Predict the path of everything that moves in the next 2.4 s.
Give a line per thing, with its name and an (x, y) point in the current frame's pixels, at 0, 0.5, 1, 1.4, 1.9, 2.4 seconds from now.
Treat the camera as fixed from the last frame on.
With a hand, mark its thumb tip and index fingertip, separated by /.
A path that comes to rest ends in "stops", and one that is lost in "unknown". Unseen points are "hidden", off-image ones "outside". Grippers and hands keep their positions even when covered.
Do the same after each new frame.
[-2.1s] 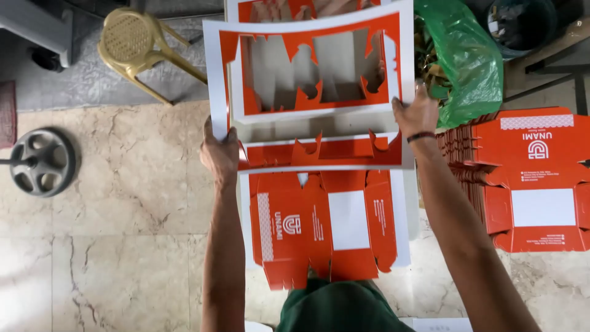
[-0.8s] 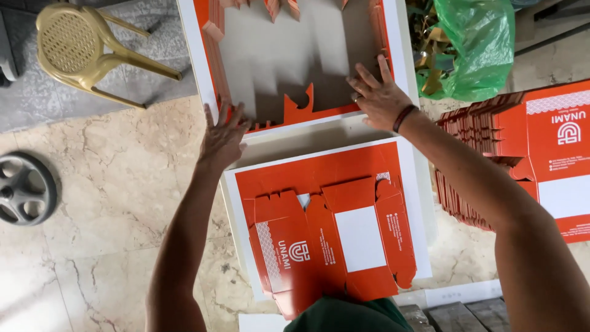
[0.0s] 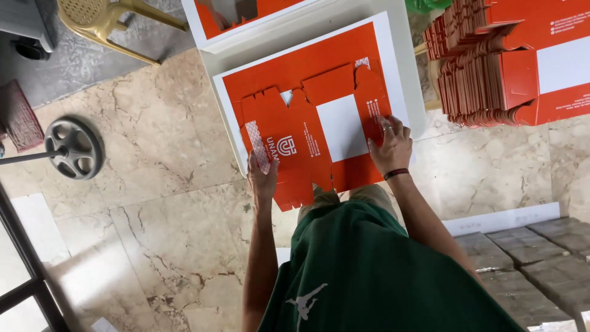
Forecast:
single red UNAMI box blank: (315, 138) (312, 138) (316, 136) (313, 138) (339, 158) (388, 222)
left hand: (279, 162)/(253, 149) (279, 168)/(261, 152) (269, 122)/(251, 87) (259, 114)/(258, 97) (304, 214)/(312, 202) (284, 247)/(297, 260)
right hand: (370, 141)/(381, 120) (373, 130)/(384, 109) (374, 129)/(382, 108) (375, 131)/(385, 108) (380, 139)/(392, 109) (425, 231)/(422, 222)

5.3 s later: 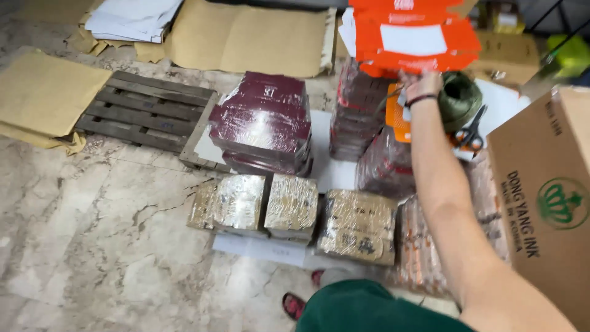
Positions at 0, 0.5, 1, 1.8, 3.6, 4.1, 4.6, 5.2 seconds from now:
single red UNAMI box blank: (410, 23) (398, 41) (400, 37) hidden hidden hidden hidden hidden
right hand: (419, 67)/(423, 59) (423, 64)/(425, 66) (413, 88)/(413, 89) outside unknown

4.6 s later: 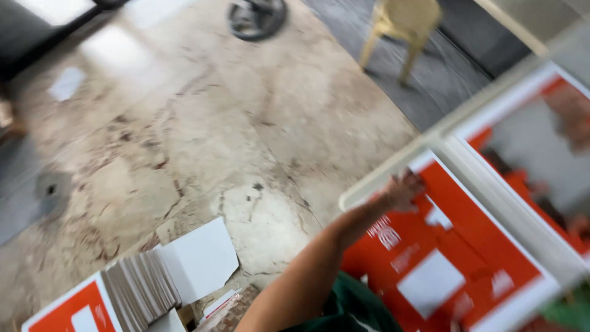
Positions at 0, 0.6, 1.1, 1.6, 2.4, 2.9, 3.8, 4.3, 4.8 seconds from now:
bunch of red UNAMI box blanks: (410, 256) (419, 273) (432, 260) outside outside outside outside outside outside
left hand: (420, 211)/(426, 189) (406, 212)/(405, 187) (343, 220)/(353, 208) outside outside outside (425, 234)/(432, 216) outside outside
right hand: (450, 330)/(459, 315) outside (447, 302)/(449, 296) outside outside outside outside outside outside

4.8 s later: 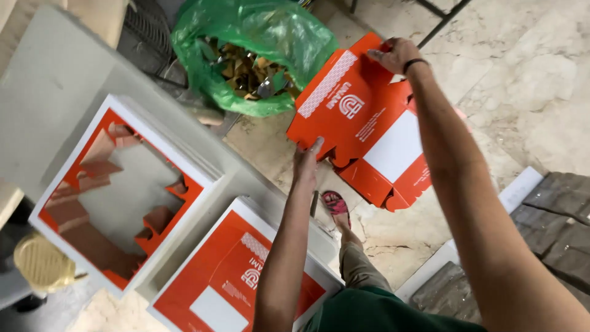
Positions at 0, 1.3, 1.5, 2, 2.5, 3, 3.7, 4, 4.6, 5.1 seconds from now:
bunch of red UNAMI box blanks: (369, 126) (359, 148) stops
red UNAMI printed sheets with white border: (238, 295) (238, 295) (238, 295) (238, 295) (238, 295) (238, 295) (226, 302) (224, 307) (236, 313) (253, 296)
left hand: (321, 138)/(303, 138) outside outside outside outside outside outside outside outside outside
right hand: (370, 49)/(383, 47) (324, 264)/(332, 251) (324, 260)/(333, 246) (319, 269)/(331, 257) (312, 281)/(325, 266) (313, 283)/(324, 266) (313, 283)/(325, 266) (313, 280)/(326, 263) (325, 291)/(343, 284) (337, 294)/(335, 289)

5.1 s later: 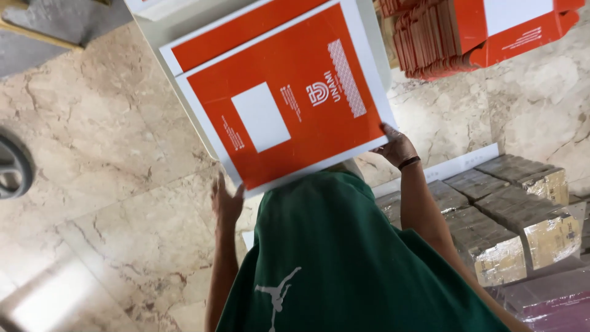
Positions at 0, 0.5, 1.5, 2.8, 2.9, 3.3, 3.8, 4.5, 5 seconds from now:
left hand: (244, 180)/(220, 167) (369, 101)/(326, 66) (325, 89)/(339, 46) (264, 63)/(250, 27) (270, 90)/(278, 56) (310, 137)/(351, 125) (318, 134)/(340, 105) (305, 139)/(324, 105) (291, 147)/(307, 116)
right hand: (383, 124)/(376, 123) (379, 125)/(378, 134) (347, 15)/(364, 27) (332, 150)/(330, 140) (331, 138)/(326, 136) (335, 140)/(340, 143) (329, 138)/(330, 139) (333, 130)/(333, 135) (337, 136)/(329, 147)

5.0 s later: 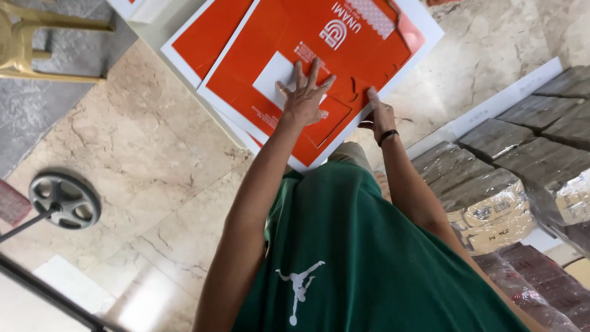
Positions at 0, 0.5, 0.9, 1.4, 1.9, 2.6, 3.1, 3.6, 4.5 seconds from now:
red UNAMI printed sheets with white border: (313, 60) (317, 51) (319, 57) (322, 59) (324, 50) (296, 109) (307, 104) (285, 80) (278, 76)
left hand: (323, 115)/(334, 76) (311, 138)/(316, 91) (306, 133)/(317, 94) (294, 126)/(299, 74) (267, 60)/(241, 38) (298, 174)/(289, 168) (359, 140)/(366, 138) (364, 110)/(358, 92) (364, 58)/(353, 24)
right hand: (372, 90)/(365, 107) (335, 127)/(340, 133) (319, 126)/(331, 130) (324, 147)/(323, 140) (334, 125)/(343, 127) (362, 92)/(379, 74) (416, 108)/(406, 97) (378, 51)/(372, 47) (389, 49)/(389, 60)

